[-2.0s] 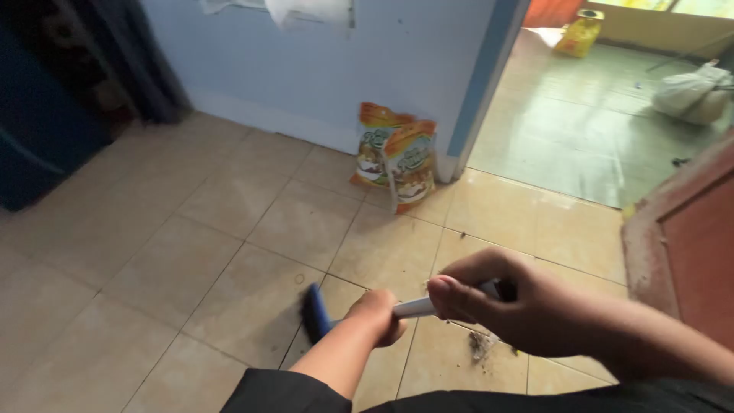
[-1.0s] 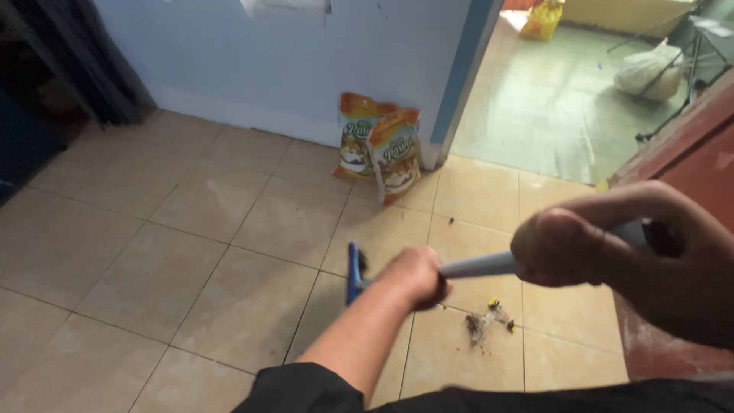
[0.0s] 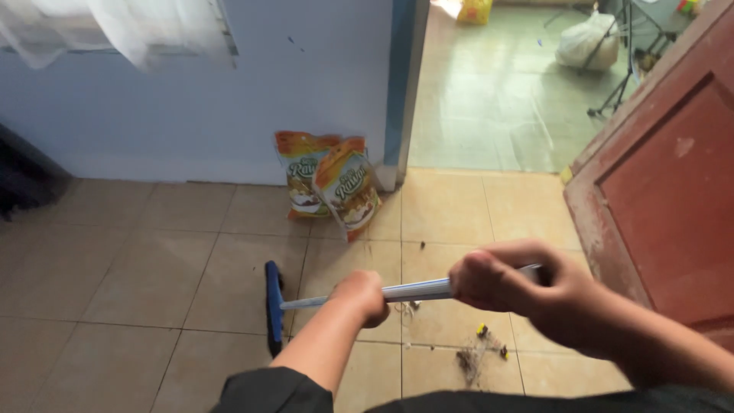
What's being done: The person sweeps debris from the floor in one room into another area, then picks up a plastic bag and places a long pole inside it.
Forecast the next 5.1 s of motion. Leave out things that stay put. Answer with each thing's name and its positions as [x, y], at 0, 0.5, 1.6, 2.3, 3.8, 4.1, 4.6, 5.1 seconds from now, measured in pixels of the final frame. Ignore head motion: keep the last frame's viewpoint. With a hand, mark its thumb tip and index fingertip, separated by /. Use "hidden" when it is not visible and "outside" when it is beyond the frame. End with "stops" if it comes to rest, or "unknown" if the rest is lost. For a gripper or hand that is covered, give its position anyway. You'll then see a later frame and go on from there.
blue broom with white handle: [393, 294] [449, 254] [247, 246] [327, 240] [256, 354] outside [221, 375] [255, 351]
left hand: [383, 307]/[377, 301] [445, 279]/[436, 278] [264, 272]/[263, 267] [334, 267]/[339, 268] [254, 328]/[270, 346] [163, 411]/outside [250, 395]/[265, 390] [290, 362]/[302, 356]
right hand: [472, 267]/[469, 300] [526, 228]/[533, 257] [247, 211]/[262, 256] [359, 196]/[369, 252] outside outside outside [137, 357]/[109, 369]

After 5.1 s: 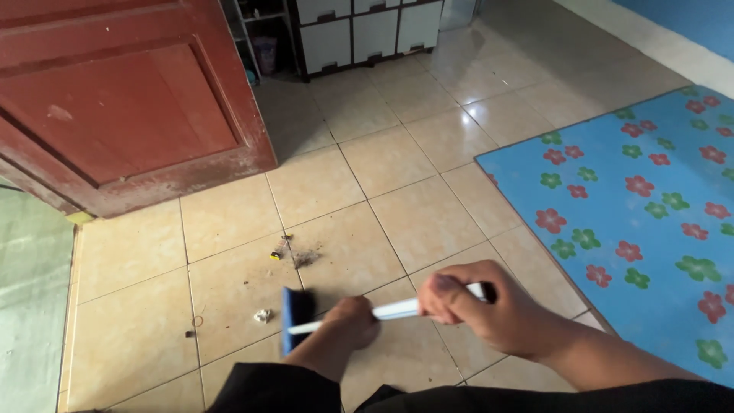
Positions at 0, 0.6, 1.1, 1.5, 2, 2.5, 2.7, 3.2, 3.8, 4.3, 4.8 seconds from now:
blue broom with white handle: [383, 312] [458, 267] [460, 204] [509, 180] [539, 126] [431, 146] [464, 100] [418, 126] [406, 89] [381, 57] [372, 73]
left hand: [372, 325]/[362, 324] [439, 291]/[434, 291] [430, 232]/[425, 235] [488, 209]/[477, 214] [507, 161]/[499, 168] [416, 175]/[409, 178] [443, 138]/[438, 144] [404, 160]/[398, 165] [406, 116]/[401, 121] [375, 90]/[371, 96] [365, 106]/[360, 113]
right hand: [434, 285]/[454, 322] [538, 213]/[544, 259] [568, 115]/[574, 159] [579, 126]/[580, 154] [654, 28]/[665, 70] [478, 86]/[490, 112] [543, 4]/[541, 38] [457, 55]/[471, 79] [432, 37]/[436, 53] outside [396, 7]/[402, 27]

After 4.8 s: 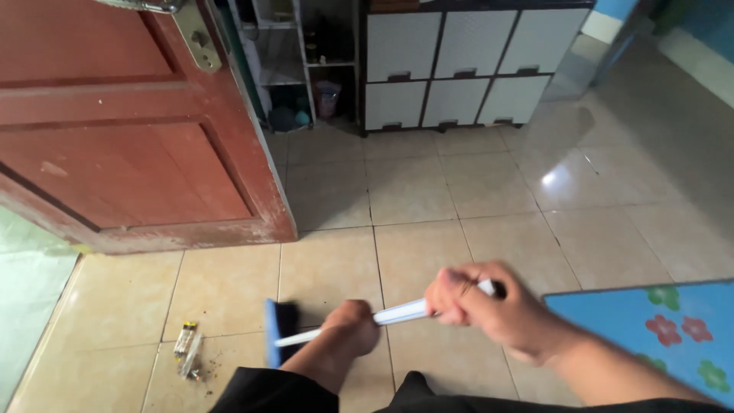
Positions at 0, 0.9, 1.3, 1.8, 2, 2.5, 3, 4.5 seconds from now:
blue broom with white handle: [385, 317] [427, 232] [453, 146] [432, 64] [428, 55] [419, 3] [367, 11] outside
left hand: [373, 323]/[366, 322] [411, 242]/[404, 245] [431, 177]/[425, 182] [423, 100]/[418, 108] [418, 89]/[415, 98] [409, 39]/[405, 48] [354, 52]/[348, 57] [329, 29]/[326, 35]
right hand: [443, 271]/[447, 312] [492, 178]/[498, 206] [533, 57]/[544, 101] outside/[498, 11] outside outside outside outside

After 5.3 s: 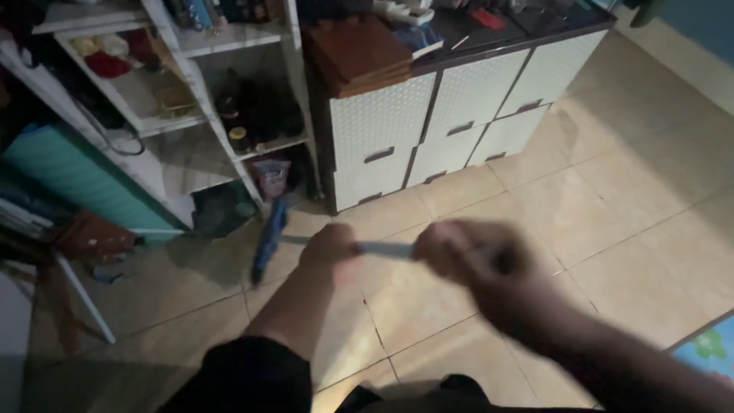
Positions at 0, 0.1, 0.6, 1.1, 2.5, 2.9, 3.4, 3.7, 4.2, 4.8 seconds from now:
blue broom with white handle: [367, 249] [359, 261] [427, 243] [439, 266] [218, 379] [321, 298] [398, 318] [510, 299] [535, 315] outside
left hand: [354, 249]/[349, 251] [345, 255]/[339, 256] [409, 251]/[403, 253] [423, 275]/[420, 279] [211, 383]/[207, 386] [331, 312]/[322, 309] [392, 315]/[388, 315] [495, 304]/[481, 307] [500, 300]/[494, 295] outside
right hand: [440, 231]/[430, 267] [405, 246]/[393, 274] [554, 195]/[525, 233] [500, 232]/[498, 262] [221, 364]/[228, 387] [356, 241]/[361, 261] [461, 289]/[460, 321] [637, 275]/[616, 280] [638, 343]/[623, 347] outside

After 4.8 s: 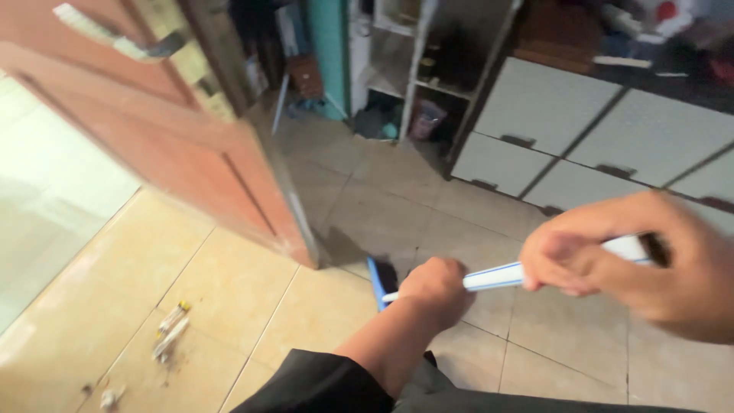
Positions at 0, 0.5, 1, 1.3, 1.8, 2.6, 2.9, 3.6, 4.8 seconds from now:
blue broom with white handle: [475, 280] [267, 360] outside outside [143, 410] [123, 236] [134, 254] outside outside
left hand: [470, 291]/[462, 287] [293, 339]/[292, 334] [219, 397]/[220, 392] [251, 386]/[257, 377] [187, 377]/[195, 369] [179, 237]/[190, 235] [185, 259]/[193, 252] outside outside
right hand: [551, 246]/[564, 275] [258, 399]/outside outside outside outside [19, 179]/[80, 231] [47, 202]/[73, 239] outside outside

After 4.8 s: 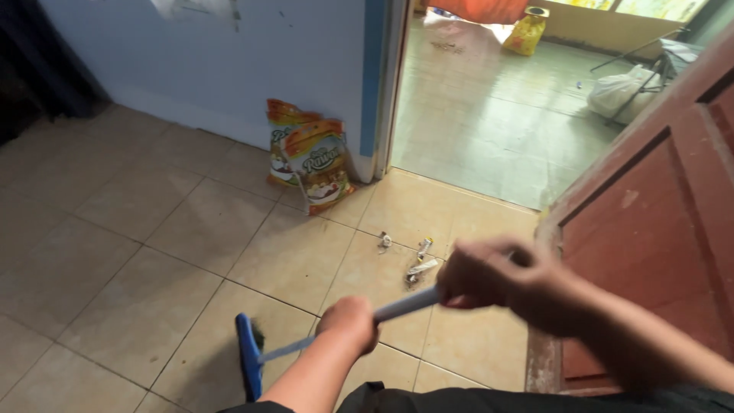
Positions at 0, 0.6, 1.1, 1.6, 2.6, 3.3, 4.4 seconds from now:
blue broom with white handle: [384, 313] [422, 261] [448, 230] [453, 197] [417, 174] [523, 156] [602, 315]
left hand: [372, 328]/[365, 323] [415, 274]/[411, 274] [428, 252]/[426, 252] [424, 223]/[417, 220] [406, 210]/[406, 210] [505, 168]/[503, 176] [571, 334]/[565, 336]
right hand: [466, 244]/[455, 283] [505, 227]/[494, 260] [502, 188]/[517, 226] [546, 140]/[529, 170] [455, 114]/[468, 147] [580, 158]/[562, 178] [729, 319]/[682, 345]

